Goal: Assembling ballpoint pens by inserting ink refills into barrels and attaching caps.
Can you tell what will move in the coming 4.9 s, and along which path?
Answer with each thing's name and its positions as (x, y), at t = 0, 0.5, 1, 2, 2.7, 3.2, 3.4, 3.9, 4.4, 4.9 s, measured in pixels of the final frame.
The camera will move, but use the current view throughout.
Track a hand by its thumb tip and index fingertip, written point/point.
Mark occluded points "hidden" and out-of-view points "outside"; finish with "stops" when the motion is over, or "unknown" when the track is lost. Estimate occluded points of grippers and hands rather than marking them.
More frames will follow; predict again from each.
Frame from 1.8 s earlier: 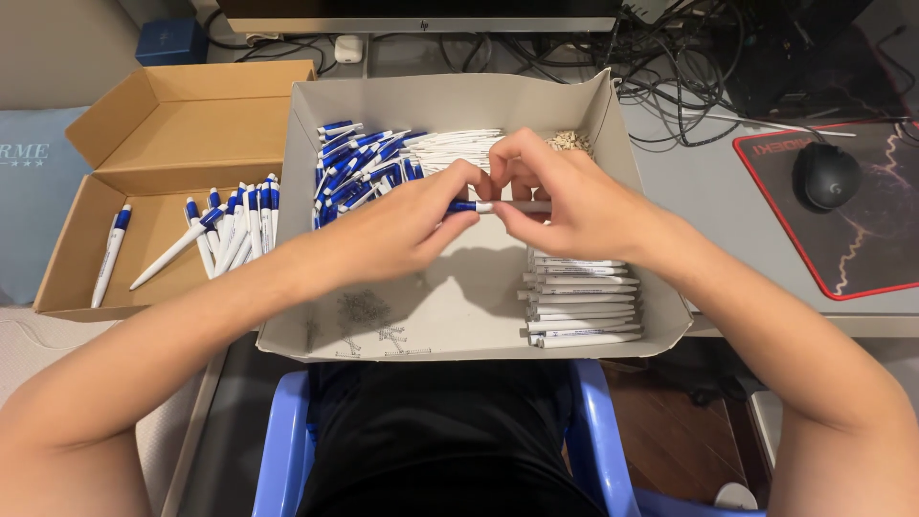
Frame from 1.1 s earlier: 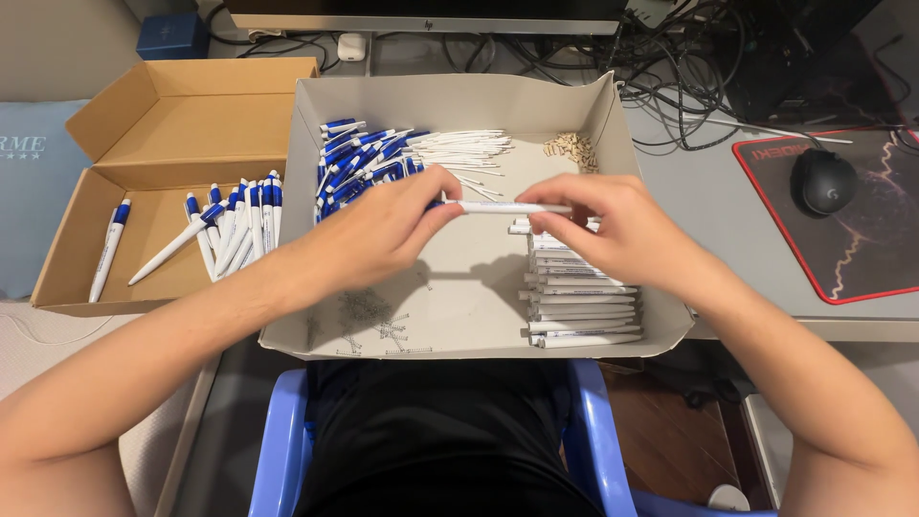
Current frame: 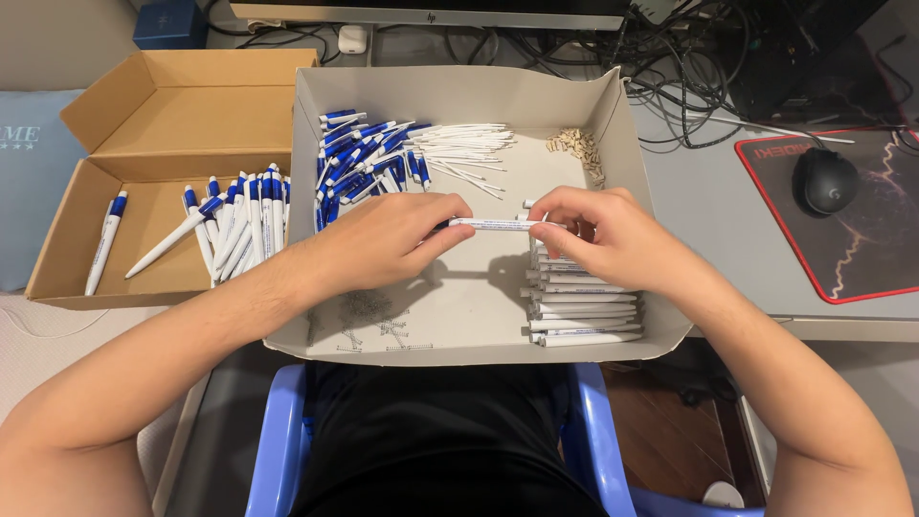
white ballpoint pen with blue cap: (491, 224) (489, 226) (490, 230) (491, 233) (482, 227) (478, 244) (473, 246) (473, 248) stops
left hand: (463, 224)/(460, 230) (460, 217)/(462, 233) (465, 225)/(461, 233) (467, 221)/(464, 232) (439, 224)/(460, 211) (434, 254)/(439, 243) (434, 254)/(438, 245) (435, 259)/(438, 250) stops
right hand: (541, 232)/(531, 233) (537, 243)/(525, 233) (532, 235)/(525, 252) (531, 243)/(520, 240) (535, 237)/(521, 239) (523, 252)/(516, 240) (526, 242)/(517, 247) (524, 243)/(515, 254) (519, 246)/(521, 267) (523, 247)/(515, 258)

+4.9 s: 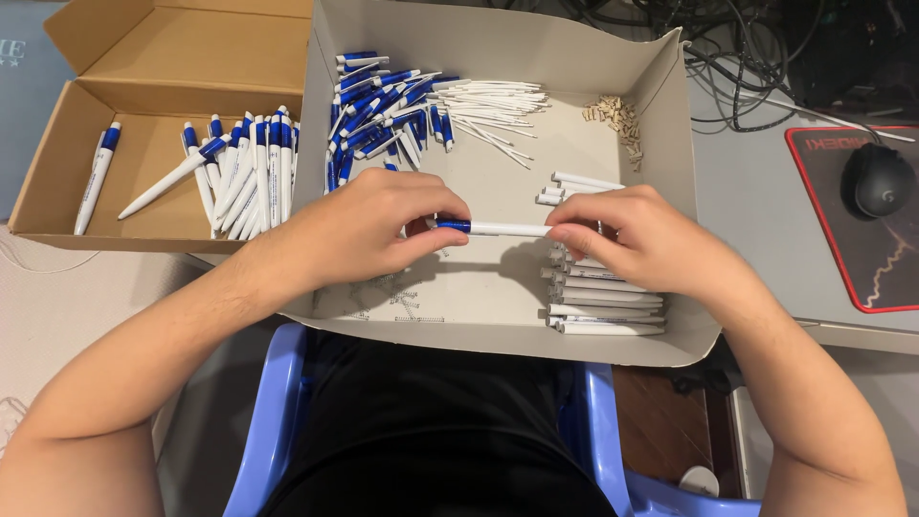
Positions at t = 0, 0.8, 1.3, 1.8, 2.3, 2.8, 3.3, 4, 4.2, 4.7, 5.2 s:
white ballpoint pen with blue cap: (505, 228) (505, 223) (489, 188) (175, 120) (248, 173) hidden hidden hidden hidden hidden hidden
thin white ink refill: hidden hidden hidden hidden hidden hidden hidden (544, 135) (551, 159) (563, 167) (604, 176)
left hand: (460, 236)/(465, 226) (460, 225)/(467, 217) (445, 189)/(451, 179) (158, 11)/(85, 60) (276, 108)/(243, 93) (459, 104)/(465, 103) (478, 125)/(484, 137) (518, 135)/(519, 131) (527, 153)/(526, 156) (502, 207)/(496, 177) (435, 253)/(440, 247)
right hand: (559, 227)/(548, 237) (553, 246)/(542, 229) (559, 248)/(538, 226) (603, 184)/(597, 195) (592, 181)/(590, 189) (576, 187)/(578, 198) (573, 185)/(573, 194) (574, 184)/(573, 192) (573, 174)/(569, 187) (589, 171)/(572, 189) (605, 183)/(606, 214)

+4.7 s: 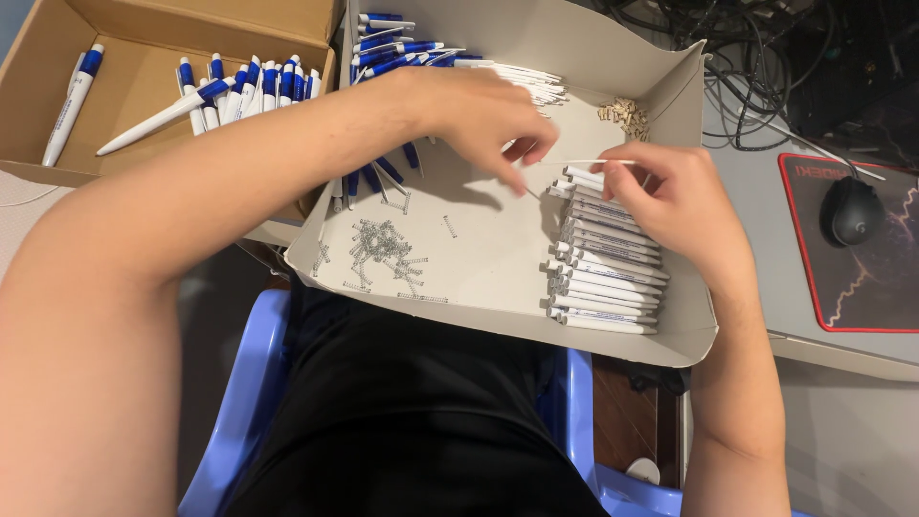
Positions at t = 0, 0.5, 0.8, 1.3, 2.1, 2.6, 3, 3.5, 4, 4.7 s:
thin white ink refill: (589, 162) (631, 176) (649, 167) (661, 164) (592, 189) (626, 153) (634, 148) (624, 142) (650, 130) (594, 159)
small metal spring: (449, 225) (454, 227) (486, 200) (574, 134) (580, 179) (618, 145) (626, 142) (614, 134) (639, 123) (557, 157)
white pen barrel: hidden hidden hidden hidden hidden hidden (611, 178) (603, 171) (609, 122) (488, 156)
left hand: (522, 195)/(518, 163) (448, 233)/(453, 228) (485, 201)/(479, 200) (568, 132)/(575, 139) (573, 175)/(568, 179) (566, 149)/(618, 152) (548, 121)/(559, 107) (571, 162)/(571, 162) (572, 106)/(587, 106) (505, 168)/(502, 168)
right hand: (616, 169)/(593, 185) (630, 183)/(627, 214) (644, 184)/(607, 199) (644, 167)/(645, 189) (587, 187)/(611, 221) (618, 149)/(616, 164) (647, 161)/(651, 165) (626, 147)/(629, 142) (652, 134)/(657, 139) (577, 160)/(574, 164)

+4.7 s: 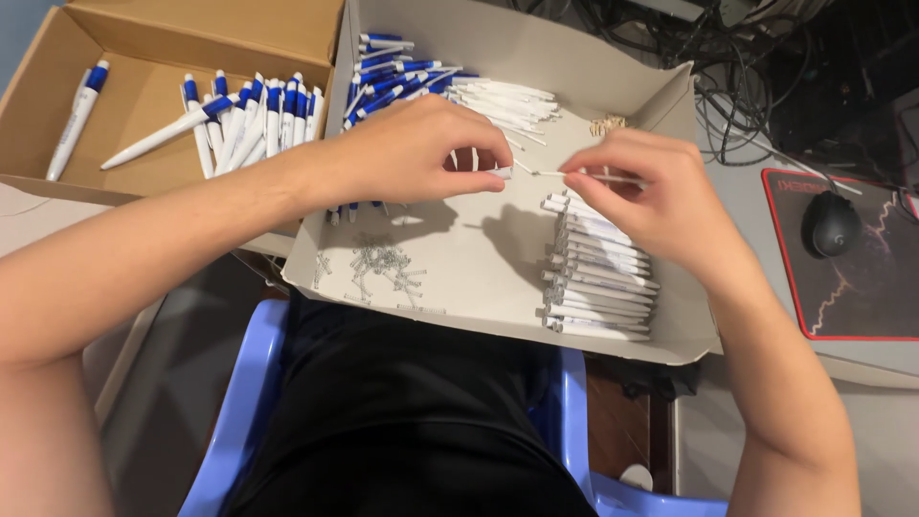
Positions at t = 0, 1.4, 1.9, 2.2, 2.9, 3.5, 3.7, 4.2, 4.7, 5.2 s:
white pen barrel: (485, 174) (481, 196) (474, 210) (478, 210) (478, 216) stops
small beige plastic pen part: hidden hidden hidden hidden hidden hidden hidden hidden (571, 142) (506, 198)
left hand: (501, 185)/(498, 184) (494, 199)/(507, 183) (491, 211)/(510, 201) (491, 210)/(508, 194) (493, 217)/(492, 211) (487, 223)/(482, 217) (484, 223)/(480, 219) (483, 224)/(480, 218) (485, 224)/(468, 224) (489, 224)/(471, 224)
right hand: (570, 177)/(566, 181) (597, 95)/(583, 88) (634, 170)/(636, 178) (639, 164)/(641, 175) (630, 166)/(628, 176) (605, 164)/(613, 167) (612, 180)/(606, 176) (620, 178)/(610, 173) (578, 143)/(572, 148) (511, 198)/(508, 197)

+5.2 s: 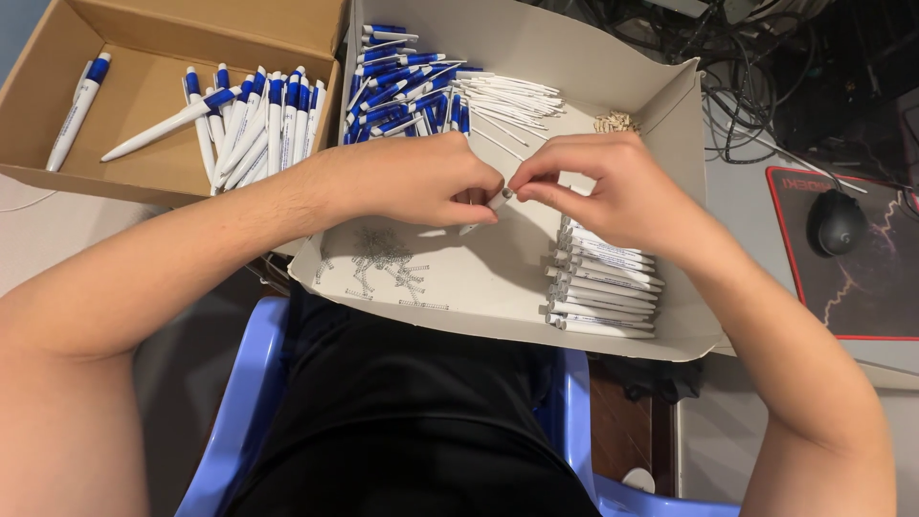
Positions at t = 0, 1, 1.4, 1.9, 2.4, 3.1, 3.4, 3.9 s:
white pen barrel: (485, 213) (488, 215) (488, 219) (488, 216) (487, 219) (553, 203) stops
blue pen cap with white clip: hidden hidden hidden (409, 185) (411, 184) (493, 143) (507, 147) (507, 157)
left hand: (495, 220)/(476, 220) (493, 221)/(481, 222) (470, 209)/(479, 201) (388, 183)/(401, 184) (391, 174)/(394, 176) (490, 152)/(493, 138) (500, 151)/(509, 140) (501, 164)/(507, 153)
right hand: (518, 193)/(515, 192) (516, 195)/(505, 191) (518, 196)/(509, 199) (514, 198)/(493, 189) (506, 206)/(497, 197) (539, 166)/(512, 121) (530, 176)/(525, 127) (530, 175)/(525, 133)

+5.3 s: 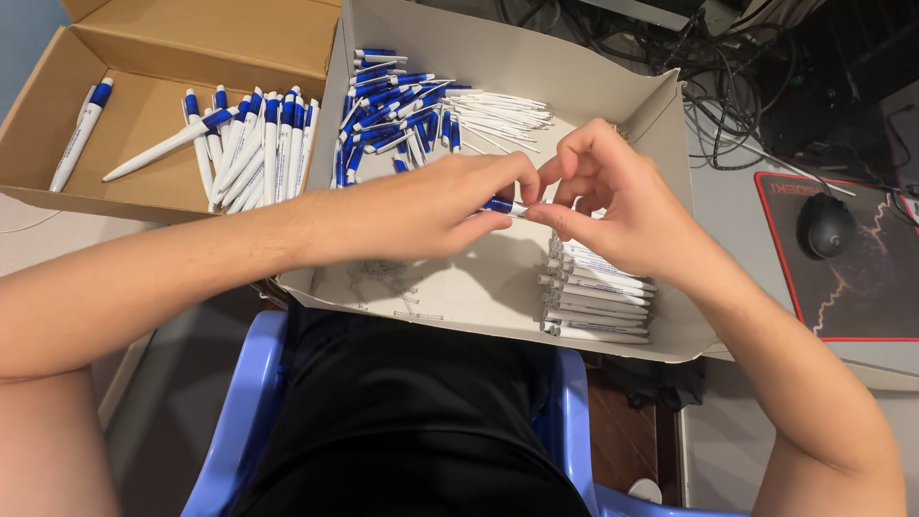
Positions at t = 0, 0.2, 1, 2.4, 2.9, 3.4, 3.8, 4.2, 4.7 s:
white pen barrel: (563, 220) (565, 225) (540, 223) (532, 234) (535, 229) (530, 234) stops
blue pen cap with white clip: (497, 205) (499, 209) (469, 213) (463, 222) stops
left hand: (506, 219)/(525, 200) (517, 228)/(523, 208) (494, 230)/(491, 214) (490, 226)/(491, 228) (486, 221)/(485, 228) (486, 226)/(484, 231) stops
right hand: (536, 211)/(565, 174) (540, 206)/(558, 181) (569, 233)/(552, 224) (559, 231)/(547, 266) (562, 237)/(540, 235) (558, 250)/(544, 234) (559, 235)/(544, 251) (552, 255)/(545, 249) (558, 236)/(548, 267)

